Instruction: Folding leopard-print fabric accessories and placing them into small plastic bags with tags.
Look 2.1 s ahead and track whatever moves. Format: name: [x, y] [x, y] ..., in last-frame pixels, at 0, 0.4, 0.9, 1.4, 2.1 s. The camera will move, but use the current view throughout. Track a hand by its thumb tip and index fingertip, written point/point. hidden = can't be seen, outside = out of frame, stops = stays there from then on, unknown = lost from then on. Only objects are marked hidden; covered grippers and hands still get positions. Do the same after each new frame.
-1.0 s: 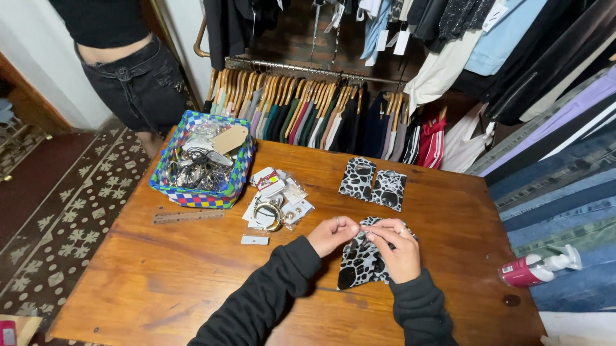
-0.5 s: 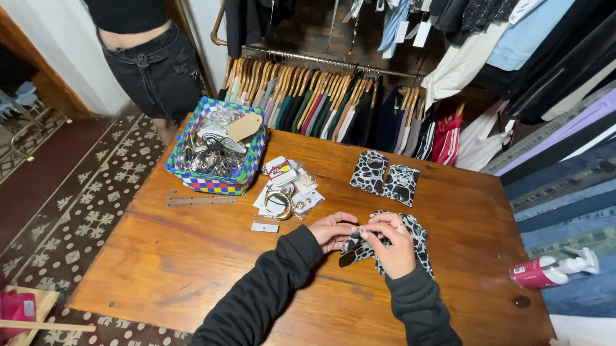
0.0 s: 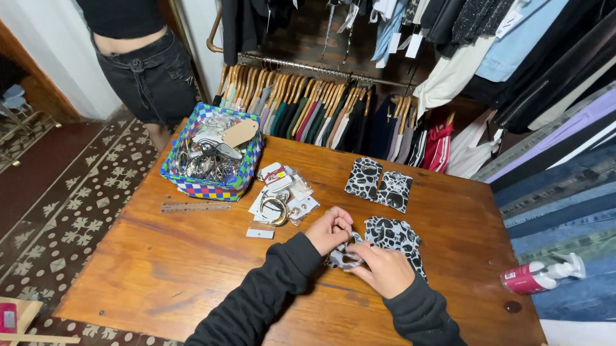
leopard-print pouch: [345, 255] [341, 271] [357, 245] stops
white earring card in clear plastic: [302, 207] [302, 207] [302, 207] [301, 209] [378, 206]
left hand: [348, 233]/[350, 224] [355, 227]/[358, 225] [363, 258]/[349, 214] [358, 262]/[350, 232] [366, 245]/[357, 230]
right hand: [347, 268]/[349, 249] [349, 264]/[350, 260] [359, 233]/[349, 231] [310, 215]/[304, 204] [387, 204]/[386, 194]

